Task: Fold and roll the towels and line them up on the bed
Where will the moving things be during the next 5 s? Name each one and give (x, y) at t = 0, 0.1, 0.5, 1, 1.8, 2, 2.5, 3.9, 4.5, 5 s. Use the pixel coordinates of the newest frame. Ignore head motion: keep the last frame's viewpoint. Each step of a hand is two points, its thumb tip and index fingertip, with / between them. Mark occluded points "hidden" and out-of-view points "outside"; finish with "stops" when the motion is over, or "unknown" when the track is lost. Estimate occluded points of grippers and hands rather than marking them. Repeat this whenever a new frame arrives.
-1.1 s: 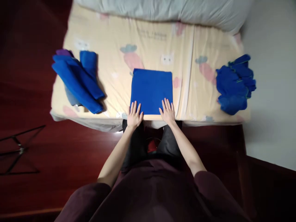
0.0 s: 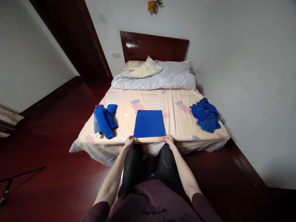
right hand: (164, 137)/(164, 134) (164, 136)/(164, 135) (164, 135)/(164, 136) (166, 138)/(166, 140) (164, 137)/(165, 135) (163, 137)/(165, 135) (163, 132)/(164, 131) stops

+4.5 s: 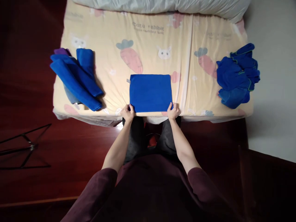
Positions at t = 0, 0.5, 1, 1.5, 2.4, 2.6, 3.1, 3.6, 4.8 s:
left hand: (130, 104)/(131, 109) (129, 105)/(130, 110) (131, 104)/(130, 105) (139, 114)/(139, 105) (134, 108)/(136, 104) (133, 107)/(135, 104) (132, 105)/(133, 103) (132, 104)/(133, 104) (131, 103)/(130, 107)
right hand: (172, 103)/(172, 105) (172, 102)/(172, 104) (172, 102)/(174, 99) (164, 112)/(161, 106) (169, 108)/(162, 104) (169, 108)/(163, 104) (171, 108)/(167, 103) (171, 104)/(169, 101) (172, 100)/(172, 101)

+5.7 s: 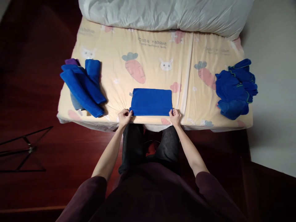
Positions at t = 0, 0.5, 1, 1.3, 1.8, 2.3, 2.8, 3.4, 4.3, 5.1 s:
blue towel: (152, 102) (152, 102) (152, 103) (152, 103) (152, 103) (152, 112) stops
left hand: (132, 111)/(129, 115) (132, 111)/(130, 115) (133, 112)/(132, 109) (139, 118)/(141, 109) (137, 113)/(142, 107) (136, 121)/(140, 117) (134, 120)/(135, 116) (132, 116)/(132, 115) (131, 114)/(131, 114) (131, 114)/(129, 115)
right hand: (171, 110)/(171, 113) (171, 110)/(171, 114) (171, 110)/(171, 112) (166, 116)/(164, 111) (165, 116)/(164, 108) (168, 121)/(165, 118) (169, 119)/(168, 115) (170, 118)/(170, 119) (171, 118)/(171, 119) (170, 117)/(171, 116)

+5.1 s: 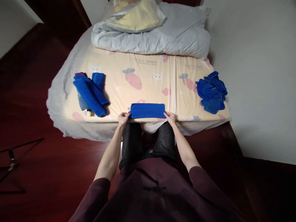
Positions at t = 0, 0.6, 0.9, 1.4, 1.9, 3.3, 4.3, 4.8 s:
left hand: (131, 112)/(129, 114) (132, 114)/(129, 115) (132, 113)/(129, 114) (132, 116)/(136, 114) (132, 119)/(133, 111) (130, 110)/(129, 111) (130, 111)/(129, 110) (130, 112)/(129, 112)
right hand: (164, 113)/(165, 113) (164, 113)/(166, 113) (163, 113)/(165, 113) (162, 117)/(159, 113) (164, 116)/(161, 111) (164, 111)/(165, 111) (163, 112)/(165, 112) (163, 113)/(164, 115)

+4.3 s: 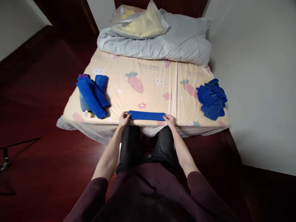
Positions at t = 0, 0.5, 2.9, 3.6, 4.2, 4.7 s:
blue towel: (147, 116) (146, 117) (137, 102) (115, 93) stops
left hand: (131, 114)/(129, 113) (131, 115)/(129, 115) (133, 98)/(132, 96) (106, 92)/(105, 87) (109, 97)/(107, 90) (109, 97)/(107, 90)
right hand: (163, 116)/(165, 117) (163, 117)/(164, 119) (136, 113)/(138, 107) (111, 105)/(114, 98) stops

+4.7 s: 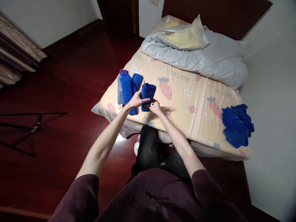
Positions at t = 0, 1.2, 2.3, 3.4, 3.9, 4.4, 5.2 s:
blue towel: hidden hidden hidden (239, 132) (240, 133) (232, 120) (195, 144)
left hand: (151, 100)/(148, 93) (146, 103)/(135, 84) unknown
right hand: (145, 106)/(146, 100) (144, 108)/(153, 97) (199, 144)/(200, 140) (226, 132)/(232, 128) (230, 129)/(235, 126) (214, 128)/(212, 126) (187, 164)/(185, 163)

